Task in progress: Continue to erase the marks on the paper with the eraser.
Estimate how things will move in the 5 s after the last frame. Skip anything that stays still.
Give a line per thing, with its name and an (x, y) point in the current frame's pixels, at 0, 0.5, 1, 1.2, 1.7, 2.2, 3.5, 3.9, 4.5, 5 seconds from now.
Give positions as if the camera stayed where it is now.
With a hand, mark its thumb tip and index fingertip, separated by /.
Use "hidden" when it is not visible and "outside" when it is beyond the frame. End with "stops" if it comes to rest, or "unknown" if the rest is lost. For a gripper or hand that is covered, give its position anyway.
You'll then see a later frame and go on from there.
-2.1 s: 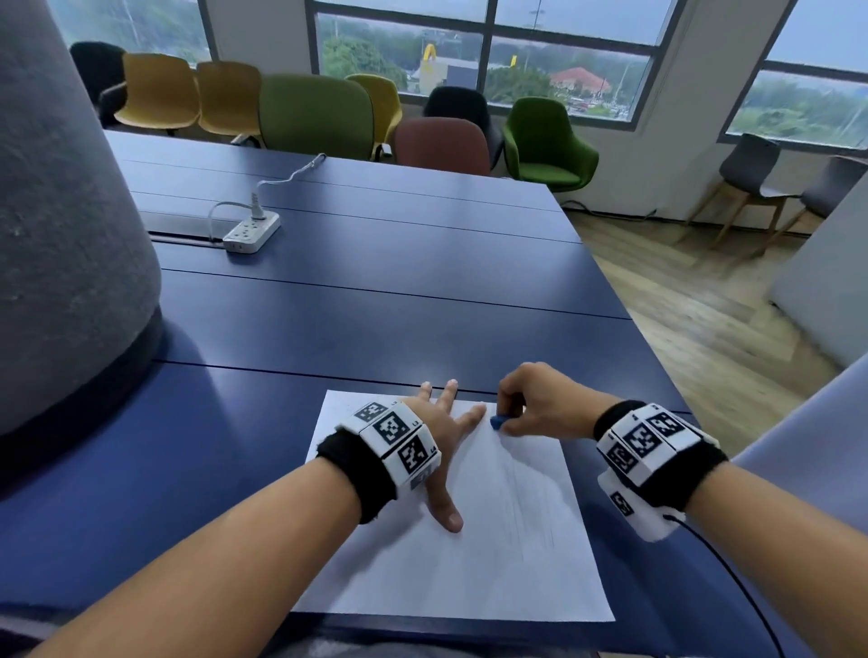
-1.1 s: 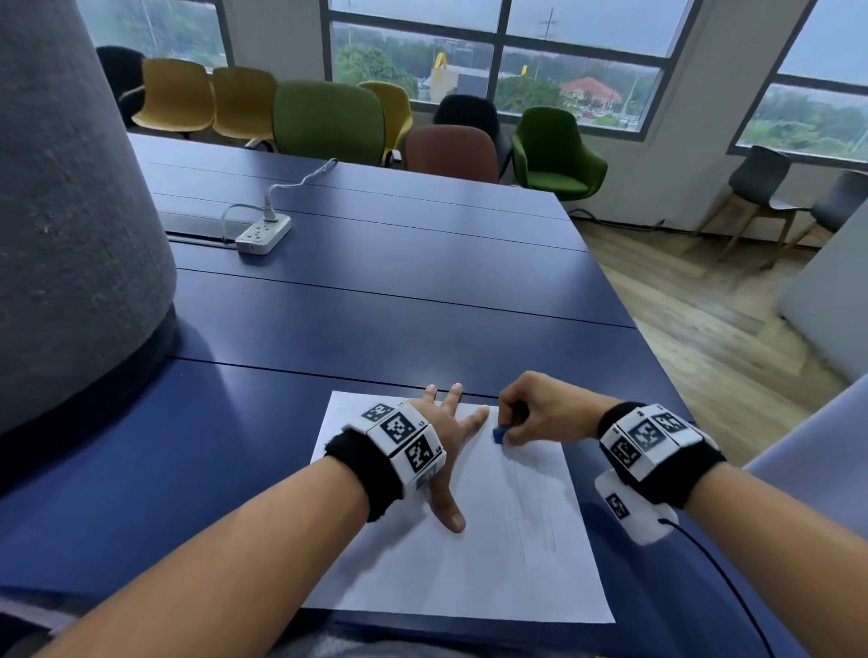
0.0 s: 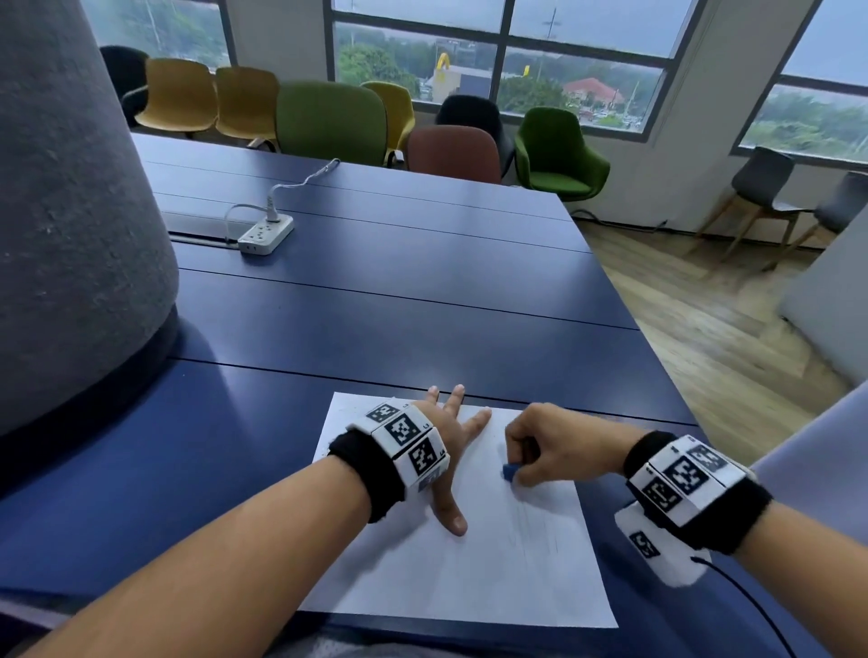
small blue eraser: (510, 471) (518, 435) (514, 490) (516, 461) (511, 518) (510, 527) (528, 550) (519, 508) (510, 505) (525, 501)
left hand: (454, 534)/(488, 404) (453, 532)/(487, 403) (453, 535)/(487, 404) (453, 535)/(486, 405) (453, 535)/(486, 404) (452, 536)/(485, 404) (453, 535)/(486, 404) (452, 534)/(485, 404) (453, 535)/(484, 403) (447, 535)/(497, 419)
right hand: (515, 474)/(527, 467) (520, 441)/(532, 438) (515, 493)/(528, 486) (520, 470)/(534, 464) (514, 524)/(521, 511) (512, 534)/(523, 524) (534, 555)/(536, 545) (525, 521)/(535, 516) (515, 517)/(523, 506) (523, 504)/(537, 496)

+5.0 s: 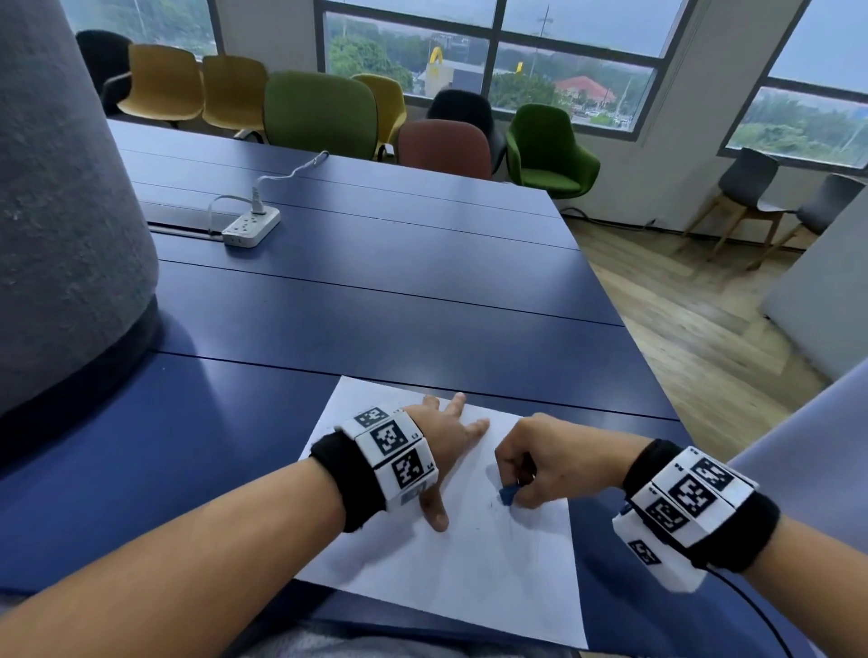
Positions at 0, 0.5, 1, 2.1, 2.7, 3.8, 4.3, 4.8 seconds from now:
small blue eraser: (509, 494) (508, 443) (503, 443) (502, 507) (504, 502) (507, 449) (509, 463) (503, 439)
left hand: (431, 528)/(482, 413) (453, 546)/(473, 411) stops
right hand: (507, 497)/(520, 490) (507, 448)/(514, 443) (500, 452)/(518, 447) (511, 520)/(514, 504) (513, 513)/(515, 500) (514, 455)/(519, 445) (516, 467)/(518, 457) (506, 447)/(512, 438)

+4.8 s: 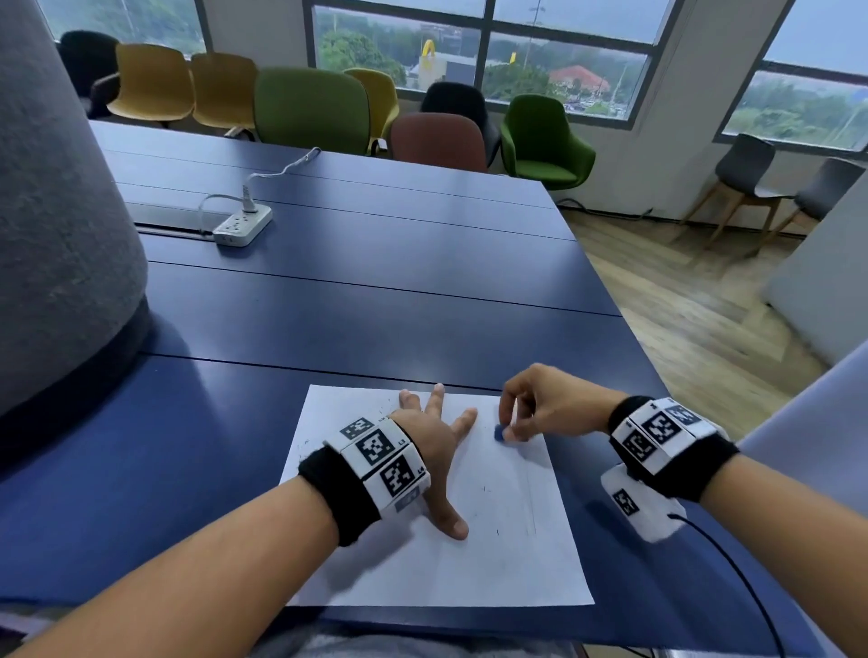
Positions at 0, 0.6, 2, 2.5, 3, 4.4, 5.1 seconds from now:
small blue eraser: (500, 433) (510, 510) (511, 423) (501, 413) (520, 453) (524, 482) (533, 529)
left hand: (457, 539)/(474, 404) (458, 539)/(473, 403) (461, 536)/(489, 405) stops
right hand: (503, 441)/(509, 431) (520, 510)/(517, 500) (512, 426)/(518, 418) (502, 415)/(509, 410) (520, 454)/(526, 447) (526, 489)/(535, 483) (532, 517)/(544, 519)

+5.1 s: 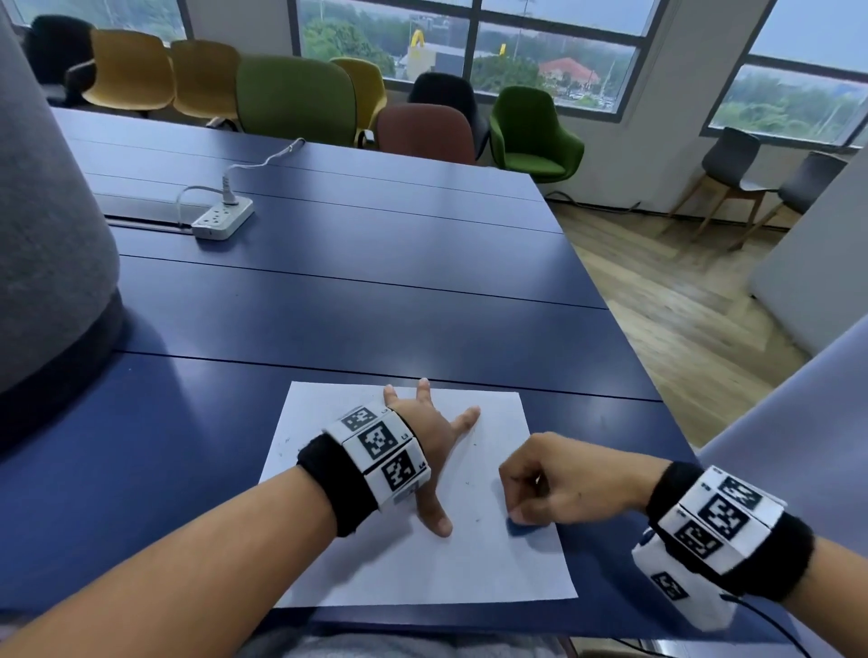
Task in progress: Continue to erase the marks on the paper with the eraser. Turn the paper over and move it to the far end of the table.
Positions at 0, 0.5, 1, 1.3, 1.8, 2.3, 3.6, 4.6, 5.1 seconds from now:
small blue eraser: (517, 524) (526, 495) (520, 476) (527, 511) (506, 463) (492, 488) (505, 479) (528, 417) hidden
left hand: (445, 533)/(474, 398) (448, 532)/(474, 398) (449, 535)/(475, 399) (446, 534)/(475, 398) (445, 533)/(474, 397) (448, 535)/(476, 399) (444, 531)/(448, 390) (445, 529)/(455, 390) (428, 496)/(421, 415)
right hand: (516, 512)/(528, 513) (523, 484)/(541, 489) (518, 465)/(532, 472) (520, 492)/(533, 497) (501, 453)/(515, 458) (490, 470)/(495, 478) (496, 469)/(503, 469) (530, 413)/(535, 419) (538, 395)/(531, 380)

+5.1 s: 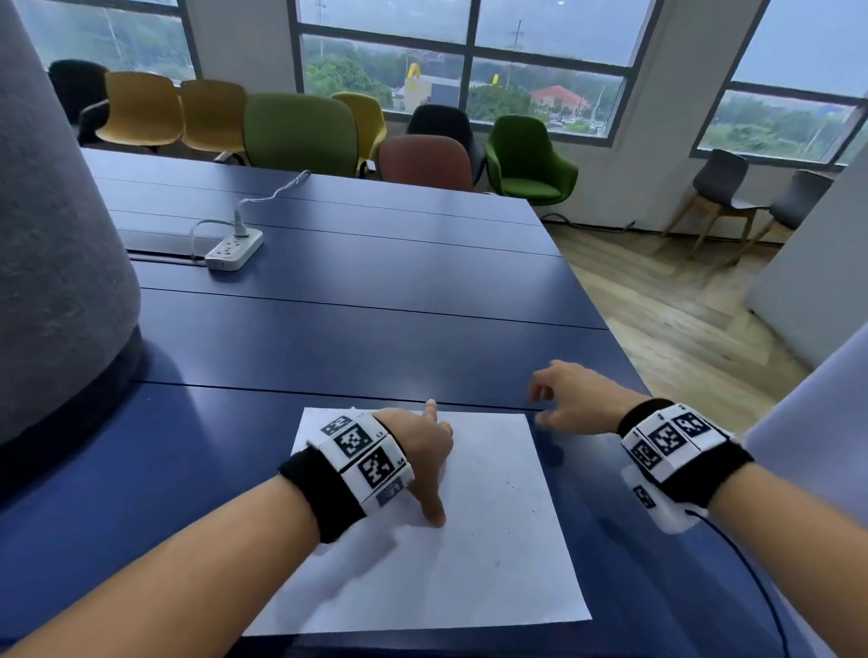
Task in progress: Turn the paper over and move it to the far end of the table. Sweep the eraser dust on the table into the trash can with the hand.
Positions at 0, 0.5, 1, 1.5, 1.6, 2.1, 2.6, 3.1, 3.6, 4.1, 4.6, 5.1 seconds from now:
white sheet of paper: (419, 513) (416, 511) (418, 499) (413, 450) (411, 439) (400, 348) (407, 340) (409, 245) (449, 302) (433, 350) (446, 343) (446, 343)
small blue eraser: hidden hidden hidden (573, 415) (573, 415) (573, 415) (573, 415) (568, 415) (534, 315) (483, 342) (491, 347) (491, 347)
left hand: (439, 519)/(431, 439) (309, 409)/(305, 384) (300, 415)/(301, 405) (272, 354)/(277, 368) (271, 343)/(275, 353) (257, 273)/(268, 280) (260, 274)/(272, 282) (243, 121)/(247, 129) (353, 224)/(355, 234) (350, 296)/(342, 298) (286, 407)/(244, 376) (449, 469)/(405, 420)
right hand: (544, 417)/(536, 402) (517, 430)/(504, 410) (521, 421)/(518, 417) (535, 380)/(526, 349) (536, 368)/(531, 335) (539, 324)/(544, 277) (541, 326)/(547, 282) (565, 413)/(578, 403) (541, 330)/(543, 326) (484, 349)/(487, 343) (507, 414)/(510, 402) (537, 595)/(494, 538)

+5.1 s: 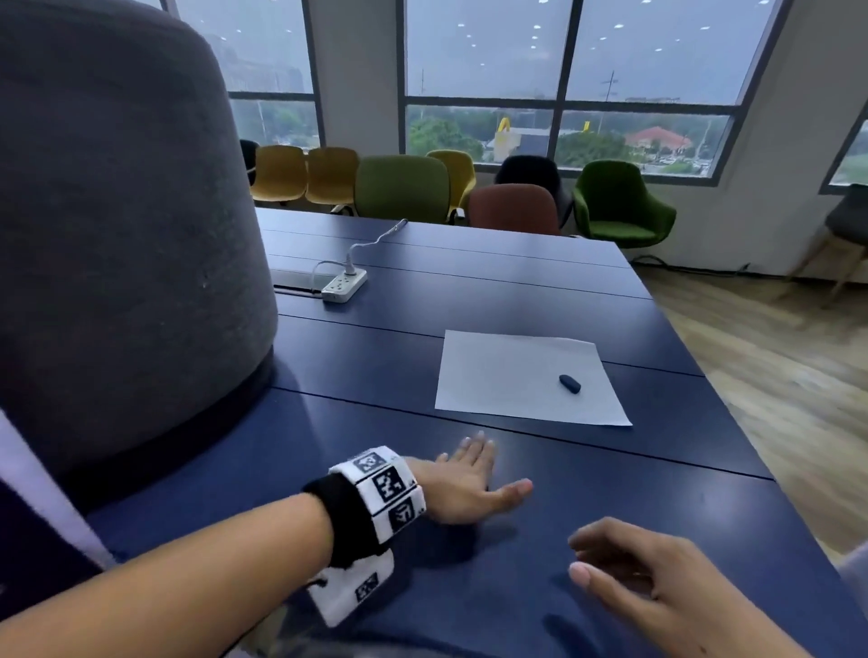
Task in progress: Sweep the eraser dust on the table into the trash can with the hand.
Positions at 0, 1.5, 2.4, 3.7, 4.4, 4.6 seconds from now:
left hand: (523, 490)/(483, 442) (658, 538)/(574, 472) (690, 546)/(604, 474) (512, 480)/(457, 425) (476, 482)/(421, 435) (604, 530)/(536, 459)
right hand: (599, 594)/(563, 554) (631, 606)/(634, 630) (637, 609)/(637, 627) (656, 595)/(656, 625) (678, 609)/(653, 627) (687, 621)/(652, 628)

